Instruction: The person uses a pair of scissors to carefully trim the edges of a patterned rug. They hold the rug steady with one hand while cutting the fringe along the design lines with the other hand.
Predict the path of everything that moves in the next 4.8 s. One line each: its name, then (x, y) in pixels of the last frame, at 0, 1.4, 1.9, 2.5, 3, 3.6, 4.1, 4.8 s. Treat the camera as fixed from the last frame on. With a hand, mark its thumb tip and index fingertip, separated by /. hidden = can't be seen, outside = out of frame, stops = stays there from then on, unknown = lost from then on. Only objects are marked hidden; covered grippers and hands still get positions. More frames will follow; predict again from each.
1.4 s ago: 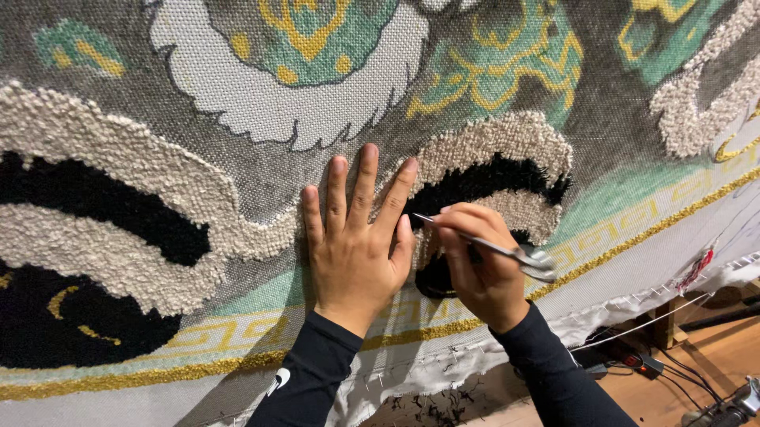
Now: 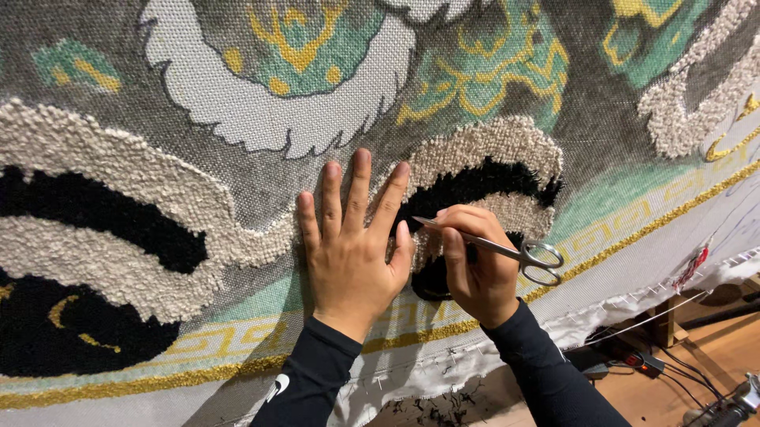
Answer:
small silver scissors: (489, 244) (480, 244) (474, 245) (472, 240) (482, 240) (485, 242) (486, 245) (482, 248)
right hand: (447, 231)/(445, 219) (438, 227)/(436, 218) (430, 225)/(428, 218) (429, 222)/(429, 214) (441, 226)/(439, 218) (442, 227)/(442, 220) (443, 230)/(439, 220) (438, 230)/(437, 223)

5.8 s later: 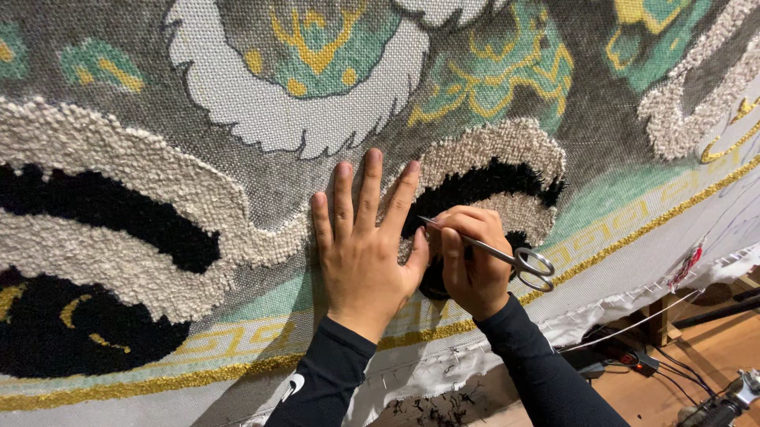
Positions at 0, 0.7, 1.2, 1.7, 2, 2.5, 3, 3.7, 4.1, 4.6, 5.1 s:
small silver scissors: (488, 248) (490, 245) (496, 238) (473, 237) (499, 233) (473, 238) (488, 238) (481, 243) (494, 244) (496, 245) (480, 241)
right hand: (445, 226)/(444, 221) (445, 225)/(446, 219) (454, 223)/(450, 218) (429, 220)/(430, 217) (458, 222)/(453, 215) (430, 220)/(430, 217) (444, 220)/(445, 218) (436, 221)/(435, 218) (450, 225)/(448, 221) (452, 227)/(449, 221) (432, 221)/(432, 218)

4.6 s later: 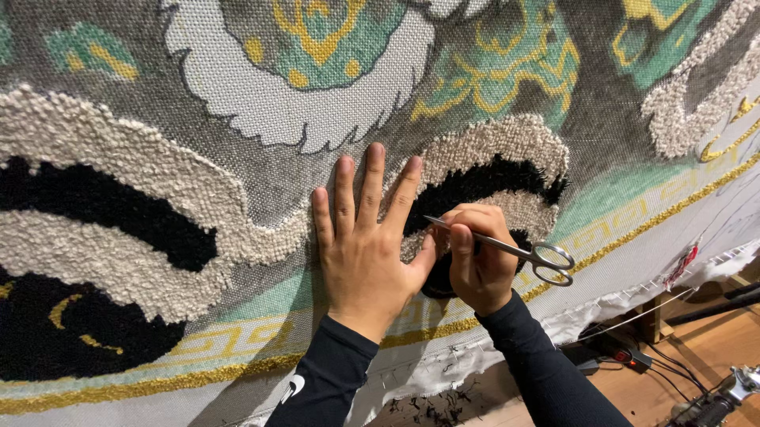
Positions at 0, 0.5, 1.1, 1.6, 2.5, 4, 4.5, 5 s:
small silver scissors: (500, 244) (483, 240) (497, 242) (481, 242) (496, 247) (479, 249) (532, 232) (577, 209)
left hand: (432, 235)/(416, 161) (433, 232)/(416, 161) (426, 232)/(417, 162) (431, 227)/(420, 162) (422, 230)/(417, 162) (422, 230)/(417, 164) (436, 242)/(414, 167) (447, 301)/(430, 240)
right hand: (456, 226)/(452, 220) (434, 220)/(435, 217) (452, 223)/(449, 221) (434, 219)/(435, 219) (449, 225)/(449, 222) (431, 225)/(431, 225) (494, 229)/(495, 213) (553, 210)/(541, 196)

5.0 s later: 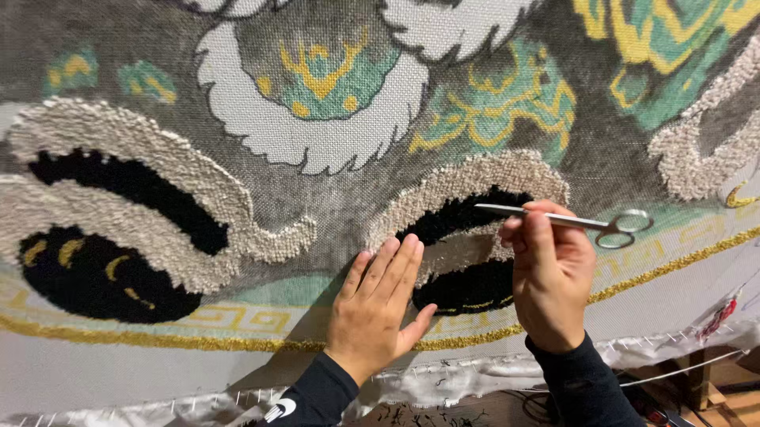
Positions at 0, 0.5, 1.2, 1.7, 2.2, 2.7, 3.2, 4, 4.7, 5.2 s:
small silver scissors: (565, 219) (541, 226) (510, 261) (521, 244) (506, 238) (495, 238) (513, 238) (501, 241) stops
left hand: (432, 307)/(416, 245) (442, 299)/(414, 247) (458, 288)/(440, 249) (457, 269)/(436, 226) (461, 265)/(436, 220) (462, 268)/(436, 222) (460, 265)/(435, 221) (457, 270)/(427, 224) stops
right hand: (541, 219)/(530, 205) (516, 224)/(507, 213) (469, 254)/(468, 239) (479, 240)/(480, 221) (463, 229)/(466, 217) (455, 231)/(454, 215) (470, 231)/(472, 218) (460, 232)/(459, 218) (454, 230)/(453, 219) (453, 227)/(456, 218)

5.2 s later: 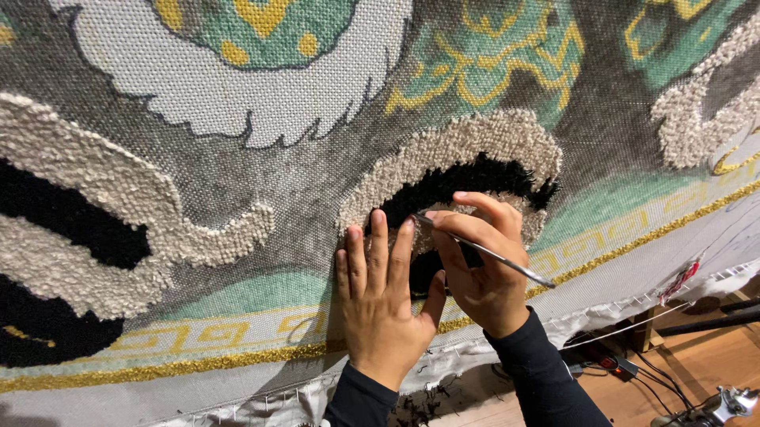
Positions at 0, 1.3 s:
small silver scissors: (486, 250) (504, 250)
right hand: (438, 231)/(441, 221) (455, 231)/(460, 222)

